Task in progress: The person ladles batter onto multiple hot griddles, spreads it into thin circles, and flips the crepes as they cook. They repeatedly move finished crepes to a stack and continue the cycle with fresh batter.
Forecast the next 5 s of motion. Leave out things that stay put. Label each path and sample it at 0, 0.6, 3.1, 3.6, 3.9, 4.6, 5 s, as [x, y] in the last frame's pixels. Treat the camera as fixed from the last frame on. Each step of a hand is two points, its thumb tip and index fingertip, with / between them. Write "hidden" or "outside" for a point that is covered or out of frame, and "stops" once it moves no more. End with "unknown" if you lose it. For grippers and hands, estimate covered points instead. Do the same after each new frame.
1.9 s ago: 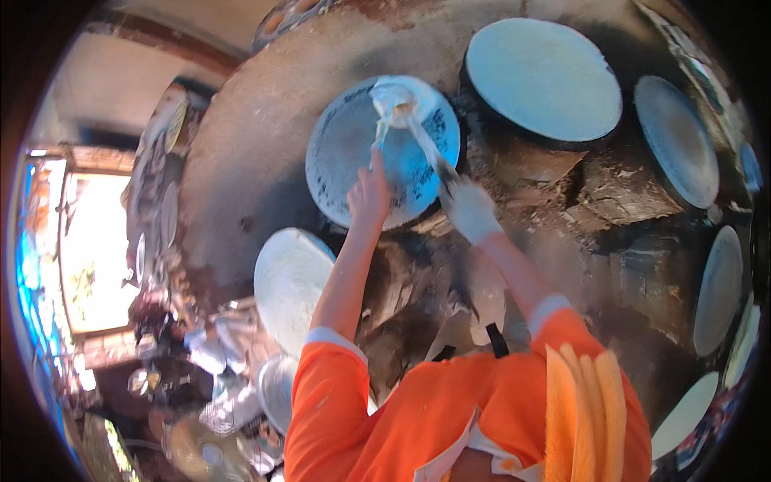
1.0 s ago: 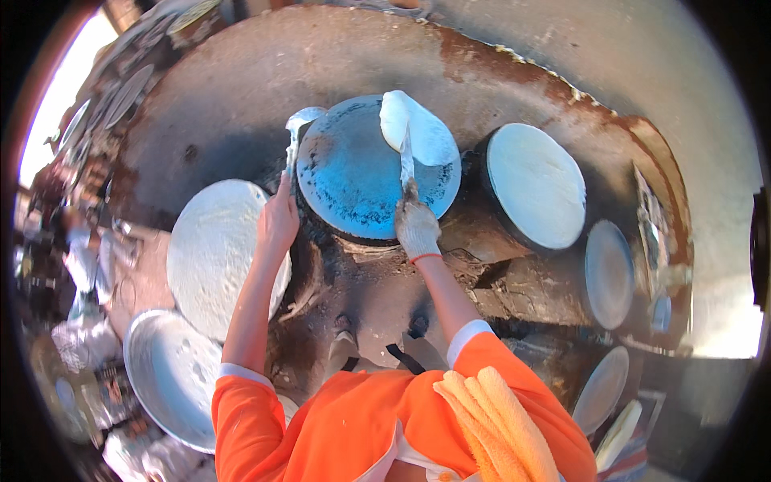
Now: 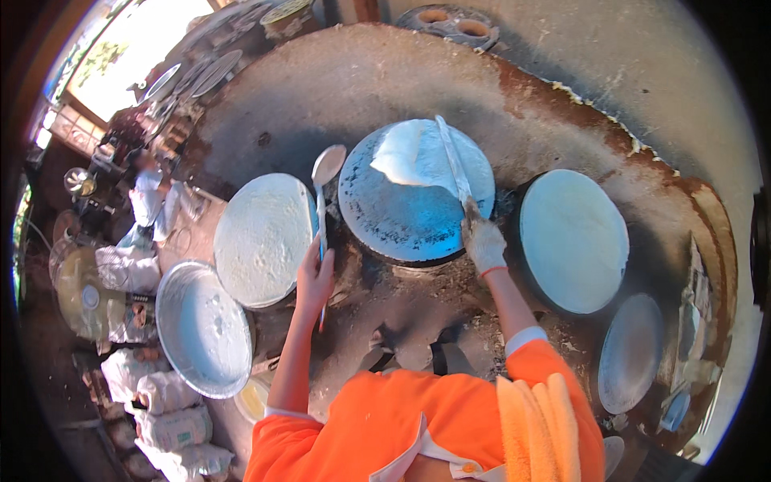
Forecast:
metal ladle: [322, 211] [382, 151] [307, 249] [368, 244] [385, 216] [426, 213] [568, 273]
long spreader with wooden handle: [460, 178] [425, 205] [449, 249] [442, 258] [464, 239] [491, 258] [463, 229]
left hand: [331, 252]/[320, 231] [380, 185]/[377, 162] [311, 299]/[314, 272] [365, 289]/[367, 267] [384, 253]/[387, 238] [397, 199]/[422, 204] [650, 216]/[661, 247]
right hand: [458, 222]/[462, 217] [439, 224]/[437, 213] [445, 297]/[450, 303] [462, 300]/[459, 304] [477, 274]/[469, 263] [479, 295]/[465, 298] [446, 253]/[452, 258]

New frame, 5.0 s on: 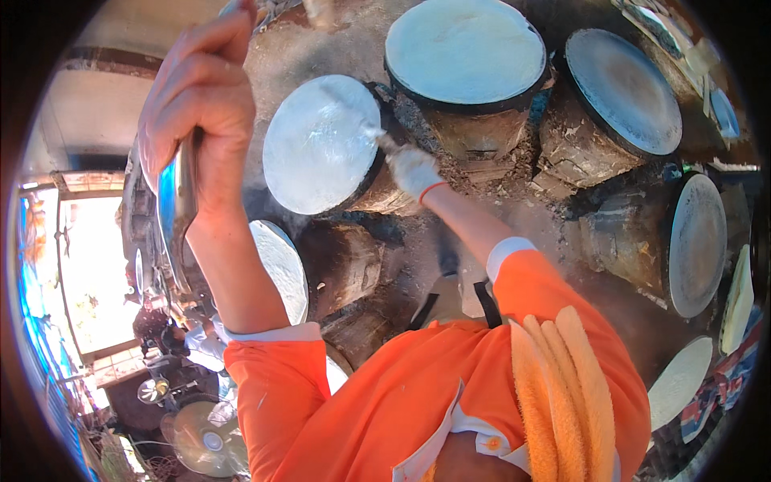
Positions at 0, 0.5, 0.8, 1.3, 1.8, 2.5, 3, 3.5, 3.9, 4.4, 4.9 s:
metal ladle: [193, 108] [682, 40] [684, 89] [637, 89] [636, 52] [592, 24] [572, 24] [595, 23] [548, 55] [567, 113] [560, 12]
long spreader with wooden handle: [376, 135] [595, 141] [679, 164] [650, 137] [661, 137] [657, 113] [657, 98] [625, 88] [617, 95] [617, 110] [579, 95]
left hand: [193, 32]/[199, 26] [656, 16]/[697, 52] [667, 76]/[687, 96] [610, 96]/[614, 85] [612, 58]/[615, 52] [578, 38]/[583, 41] [569, 41]/[570, 44] [588, 42]/[586, 41] [535, 94]/[535, 69] [553, 163]/[555, 135] [554, 61]/[552, 44]
right hand: [382, 162]/[395, 161] [598, 196]/[586, 189] [668, 202]/[661, 187] [633, 164]/[625, 164] [640, 152]/[648, 152] [651, 136]/[652, 141] [656, 129]/[656, 140] [635, 128]/[635, 116] [635, 131]/[632, 119] [627, 143]/[623, 132] [568, 119]/[560, 124]

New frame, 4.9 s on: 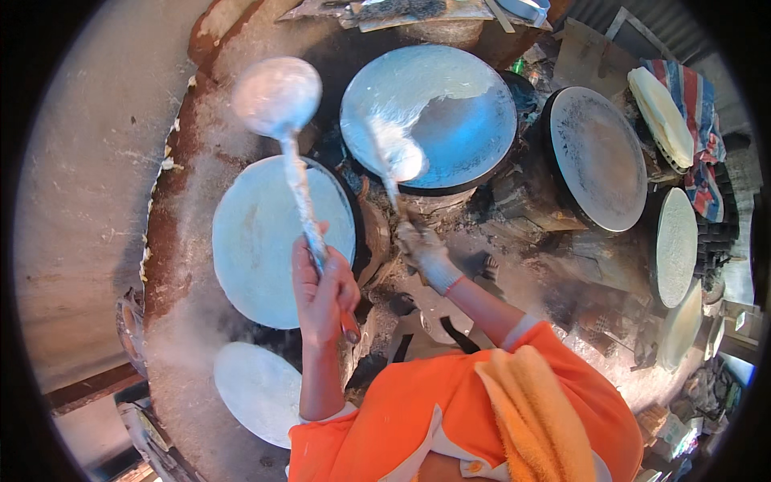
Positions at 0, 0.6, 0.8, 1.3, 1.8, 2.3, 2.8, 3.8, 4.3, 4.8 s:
metal ladle: [296, 181] [583, 355] [609, 367] [570, 335] [471, 263] [424, 209] [438, 153] [396, 107] [415, 175] [497, 91]
long spreader with wooden handle: [390, 187] [432, 204] [463, 186] [417, 196] [490, 133] [496, 164] [460, 114] [493, 160] [447, 166] [457, 165]
left hand: [340, 260]/[323, 230] [523, 452]/[547, 395] [549, 468]/[569, 411] [523, 471]/[554, 423] [451, 394]/[481, 322] [424, 254]/[435, 236] [440, 194]/[450, 179] [402, 126]/[400, 133] [407, 200]/[416, 195] [465, 115]/[510, 109]
right hand: [401, 224]/[400, 235] [441, 240]/[438, 249] [466, 221]/[459, 231] [476, 211]/[474, 229] [500, 171]/[503, 186] [521, 188]/[520, 202] [489, 149]/[489, 149] [509, 195]/[500, 193] [465, 199]/[455, 190] [475, 213]/[475, 211]

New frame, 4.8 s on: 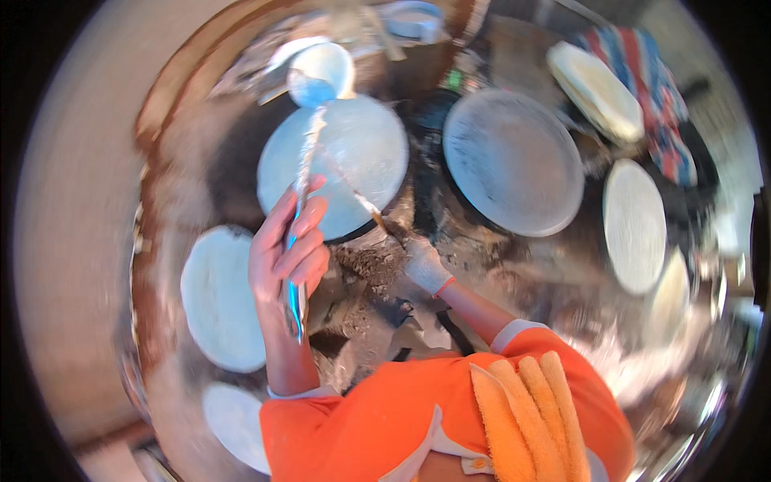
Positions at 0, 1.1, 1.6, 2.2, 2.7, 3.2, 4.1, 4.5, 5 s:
metal ladle: [306, 163] [523, 136] [471, 103] [476, 146] [466, 142] [466, 145] [402, 135] [362, 248] [378, 284]
long spreader with wooden handle: [367, 205] [547, 180] [544, 166] [526, 153] [510, 153] [521, 186] [457, 185] [449, 204] [504, 238]
left hand: [284, 195]/[319, 175] [503, 158]/[505, 142] [463, 146]/[459, 132] [474, 181]/[473, 171] [473, 182]/[466, 175] [463, 182]/[461, 162] [402, 208]/[405, 186] [366, 300]/[364, 274] [382, 336]/[381, 310]
right hand: [391, 246]/[395, 243] [539, 219]/[537, 215] [538, 210]/[543, 200] [533, 200]/[534, 187] [533, 198]/[530, 186] [537, 222]/[530, 210] [477, 249]/[467, 258] [440, 234]/[432, 249] [486, 275]/[474, 288]

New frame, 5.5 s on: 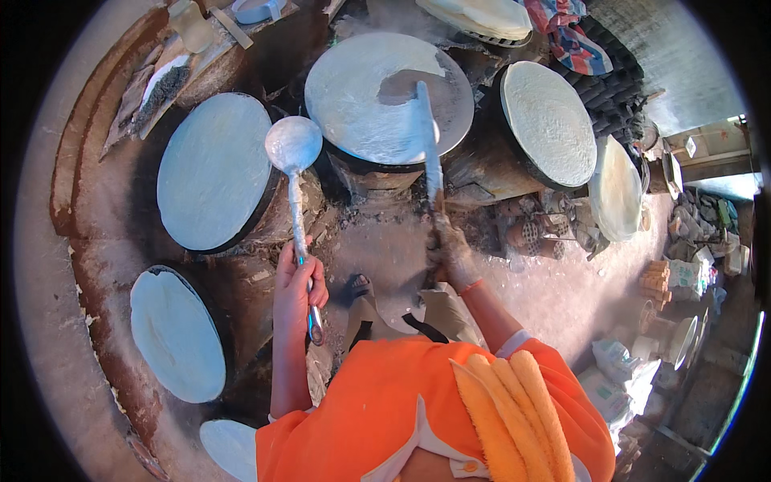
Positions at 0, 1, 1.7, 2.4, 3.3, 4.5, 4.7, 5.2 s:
metal ladle: [298, 214] [378, 192] [410, 140] [380, 127] [366, 189] [349, 102] [348, 146] [352, 138]
long spreader with wooden handle: [434, 175] [472, 140] [458, 95] [443, 121] [465, 98] [442, 160] [388, 151] [417, 130]
left hand: [312, 259]/[311, 240] [391, 230]/[387, 212] [414, 173]/[412, 161] [375, 168]/[384, 156] [376, 228]/[381, 209] [358, 121]/[356, 126] [362, 166]/[358, 169] [330, 169]/[354, 157]
right hand: [438, 217]/[433, 236] [491, 178]/[487, 194] [467, 144]/[469, 133] [465, 153]/[464, 142] [465, 148]/[463, 133] [469, 195]/[460, 178] [427, 196]/[423, 183] [430, 166]/[424, 158]

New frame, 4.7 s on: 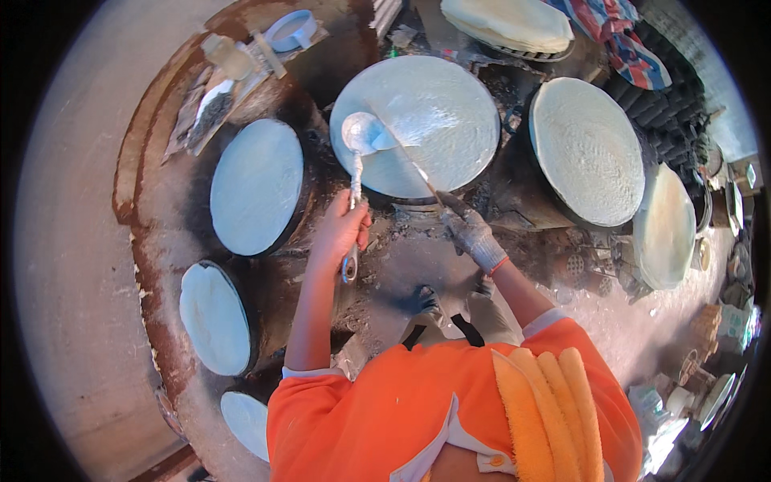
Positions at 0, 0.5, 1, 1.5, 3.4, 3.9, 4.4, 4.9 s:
metal ladle: [357, 183] [356, 178] [320, 260] [249, 355] outside outside outside outside
long spreader with wooden handle: [422, 175] [441, 158] [331, 277] [248, 376] outside outside outside outside
large crepe with browned underside: [214, 319] [214, 319] [214, 319] [214, 319] [297, 477] [359, 477] [364, 472] outside
left hand: [368, 202]/[367, 204] [337, 206]/[358, 195] [324, 280]/[338, 264] [277, 373]/[274, 362] outside outside outside outside
right hand: [459, 222]/[455, 208] [453, 195]/[450, 185] [453, 206]/[447, 193] [296, 371]/[271, 357] [227, 466]/[229, 471] outside outside outside

